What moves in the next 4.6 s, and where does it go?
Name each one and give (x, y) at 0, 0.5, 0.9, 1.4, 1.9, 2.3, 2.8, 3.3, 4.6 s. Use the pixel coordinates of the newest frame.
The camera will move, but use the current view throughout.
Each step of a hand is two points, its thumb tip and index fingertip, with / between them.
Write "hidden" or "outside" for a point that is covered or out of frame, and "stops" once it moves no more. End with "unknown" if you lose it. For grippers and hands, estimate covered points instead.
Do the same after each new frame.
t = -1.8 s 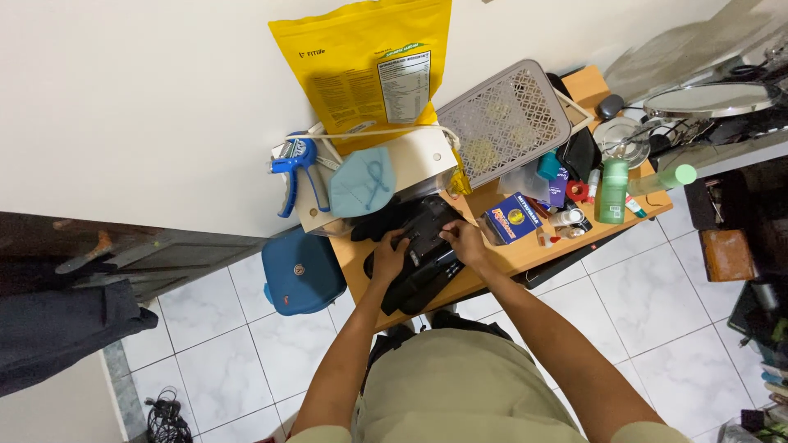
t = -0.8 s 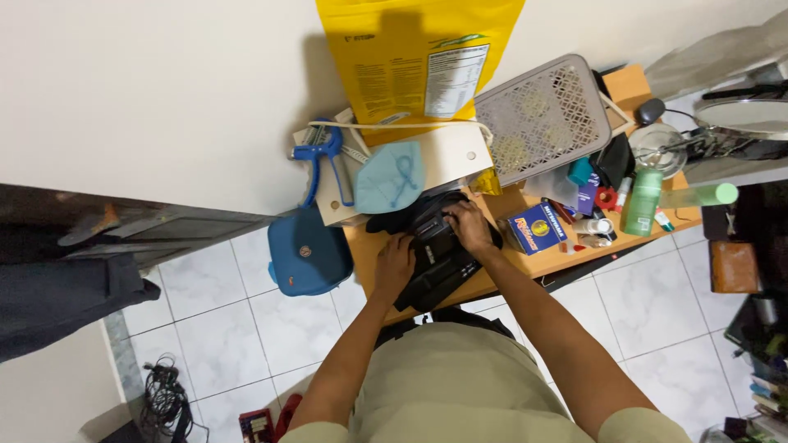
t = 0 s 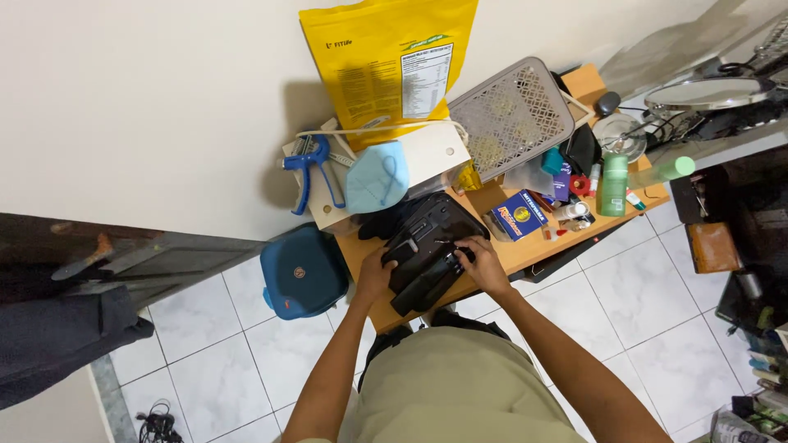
black wireless mouse: (416, 262) (417, 256) (416, 270) (426, 275) (423, 276) (424, 272) (425, 275) stops
silver AA battery: hidden (424, 237) (423, 250) (429, 252) stops
left hand: (396, 263)/(389, 247) (414, 267)/(408, 253) (411, 259)/(413, 251) (422, 260)/(426, 252) (422, 260)/(425, 255) (421, 258)/(424, 249) (423, 259)/(425, 248) (422, 257)/(426, 249) (421, 261)/(426, 255)
right hand: (458, 253)/(458, 243) (440, 241)/(431, 233) (431, 251)/(427, 238) (441, 247)/(440, 238) (439, 248)/(432, 239) (439, 247)/(431, 230) (436, 248)/(434, 240) (436, 250)/(436, 235) (437, 256)/(429, 242)

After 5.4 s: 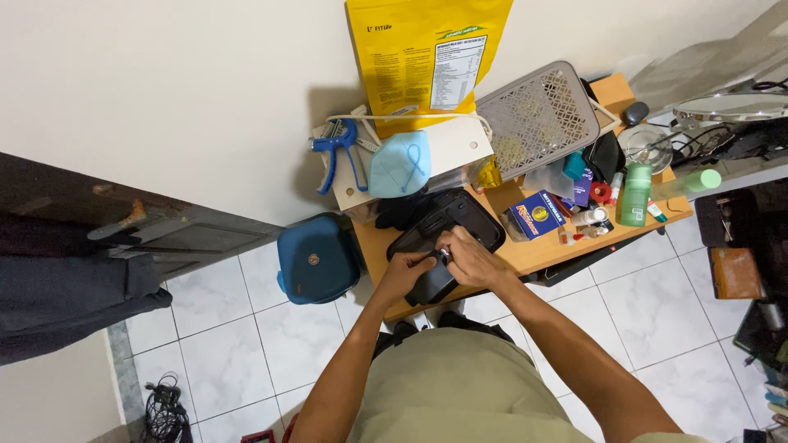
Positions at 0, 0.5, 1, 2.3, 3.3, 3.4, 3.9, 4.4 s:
black wireless mouse: (433, 278) (434, 282) (435, 278) (416, 245) hidden hidden hidden hidden
silver AA battery: (443, 255) (445, 257) (456, 254) (451, 223) (460, 222) stops
left hand: (435, 262)/(439, 256) (436, 264)/(440, 261) (438, 260)/(443, 257) (421, 258)/(408, 230) (440, 270)/(432, 248) (444, 275)/(436, 248) (439, 278)/(434, 263) (435, 262)/(438, 265)
right hand: (452, 259)/(442, 248) (454, 261)/(446, 245) (452, 256)/(444, 239) (460, 225)/(460, 222) (484, 252)/(486, 245) (482, 254)/(483, 245) (470, 249)/(480, 228) (460, 257)/(465, 245)

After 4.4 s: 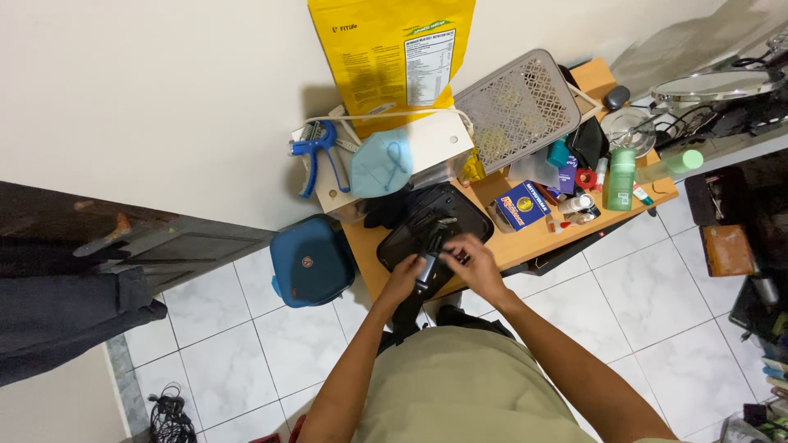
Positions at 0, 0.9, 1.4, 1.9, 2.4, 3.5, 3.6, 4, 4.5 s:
long black remote control: (420, 277) (411, 277) (413, 278) (413, 279) (416, 275) (391, 289) (386, 292) (377, 291) (404, 284)
small purple battery: hidden hidden (446, 244) (428, 254) (430, 246) hidden hidden hidden hidden
small purple battery: hidden hidden hidden hidden hidden hidden hidden (401, 238) (420, 255)
left hand: (423, 260)/(427, 262) (419, 271)/(415, 266) (421, 272)/(418, 265) (426, 269)/(424, 262) (426, 271)/(426, 264) (397, 283)/(393, 276) (392, 286)/(388, 280) (384, 285)/(381, 279) (415, 277)/(412, 269)
right hand: (446, 254)/(450, 242) (454, 259)/(468, 243) (454, 244)/(456, 236) (431, 265)/(429, 256) (428, 256)/(444, 223) (416, 244)/(413, 236) (410, 244)/(405, 237) (408, 241)/(402, 233) (428, 258)/(428, 250)

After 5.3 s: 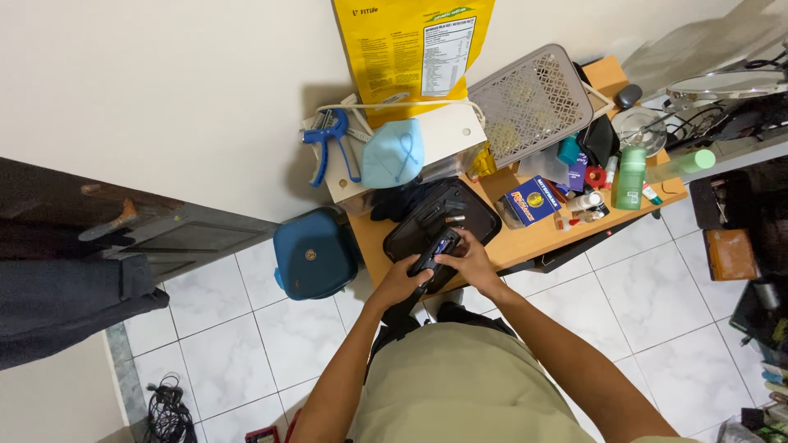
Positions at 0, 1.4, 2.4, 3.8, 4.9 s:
long black remote control: (422, 274) (413, 275) (416, 276) (429, 276) (438, 282)
right hand: (438, 258)/(447, 231) (446, 238)/(452, 233) (439, 265)/(436, 240) (457, 250)/(460, 242) (461, 256)/(465, 249)

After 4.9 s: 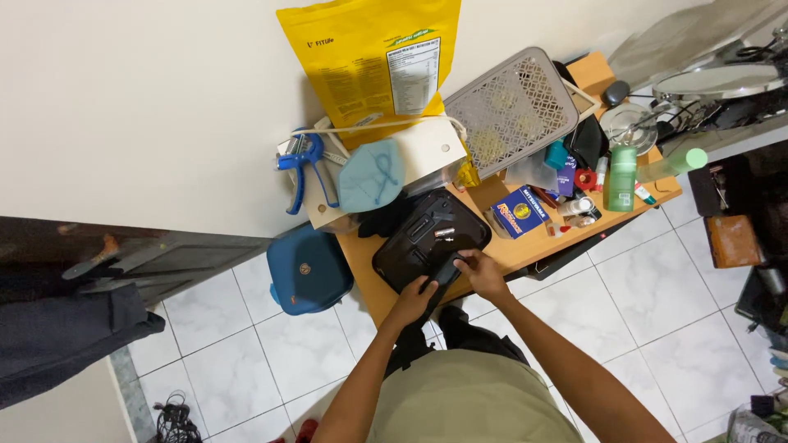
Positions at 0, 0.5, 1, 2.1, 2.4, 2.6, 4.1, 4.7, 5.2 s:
slim black battery-powered device: (425, 223) (425, 223) (424, 216) (425, 226) (424, 240) (421, 243) (412, 252) (406, 244) (407, 234)
silver AA battery: (445, 231) (445, 231) (440, 227) (430, 237) (427, 243) (425, 252) (431, 254) (452, 251) (458, 255)
left hand: (436, 283)/(433, 281) (439, 273)/(431, 263) (421, 245)/(415, 226) (430, 253)/(410, 235) (427, 260)/(420, 234) (409, 247)/(421, 233) (397, 253)/(414, 240) (400, 256)/(396, 239) (401, 258)/(392, 241)
right hand: (456, 262)/(460, 255) (457, 254)/(463, 247) (458, 234)/(453, 226) (441, 241)/(442, 231) (444, 243)/(442, 232) (442, 248)/(438, 237) (448, 246)/(443, 242) (469, 246)/(463, 241) (473, 251)/(467, 248)

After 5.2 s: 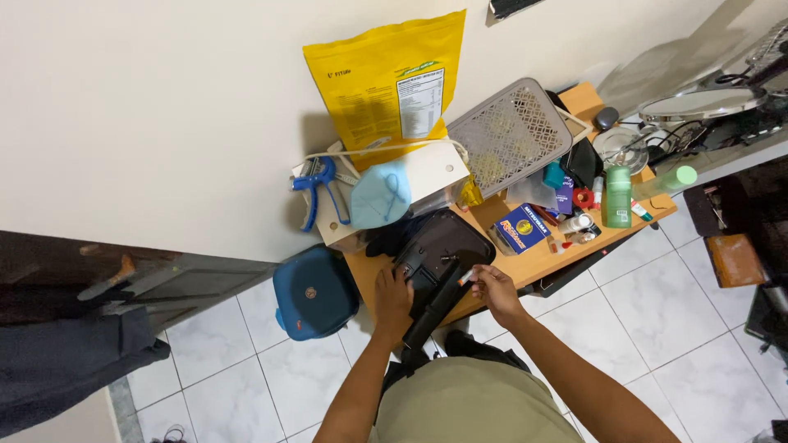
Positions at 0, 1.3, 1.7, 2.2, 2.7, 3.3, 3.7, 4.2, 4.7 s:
silver AA battery: (467, 276) (443, 269) (436, 281) (428, 282) (429, 285) (431, 267) (425, 280) stops
left hand: (410, 281)/(400, 265) (423, 291)/(413, 275) (427, 301)/(419, 276) (426, 298)/(418, 272) (422, 301)/(416, 277) (425, 287)/(416, 267) (420, 293)/(411, 277) stops
right hand: (480, 272)/(474, 270) (448, 266)/(446, 260) (437, 275)/(432, 267) (430, 289)/(422, 272) (435, 309)/(420, 278) (447, 271)/(445, 244) (454, 265)/(454, 254) (450, 244)/(446, 237) (452, 250)/(449, 237)

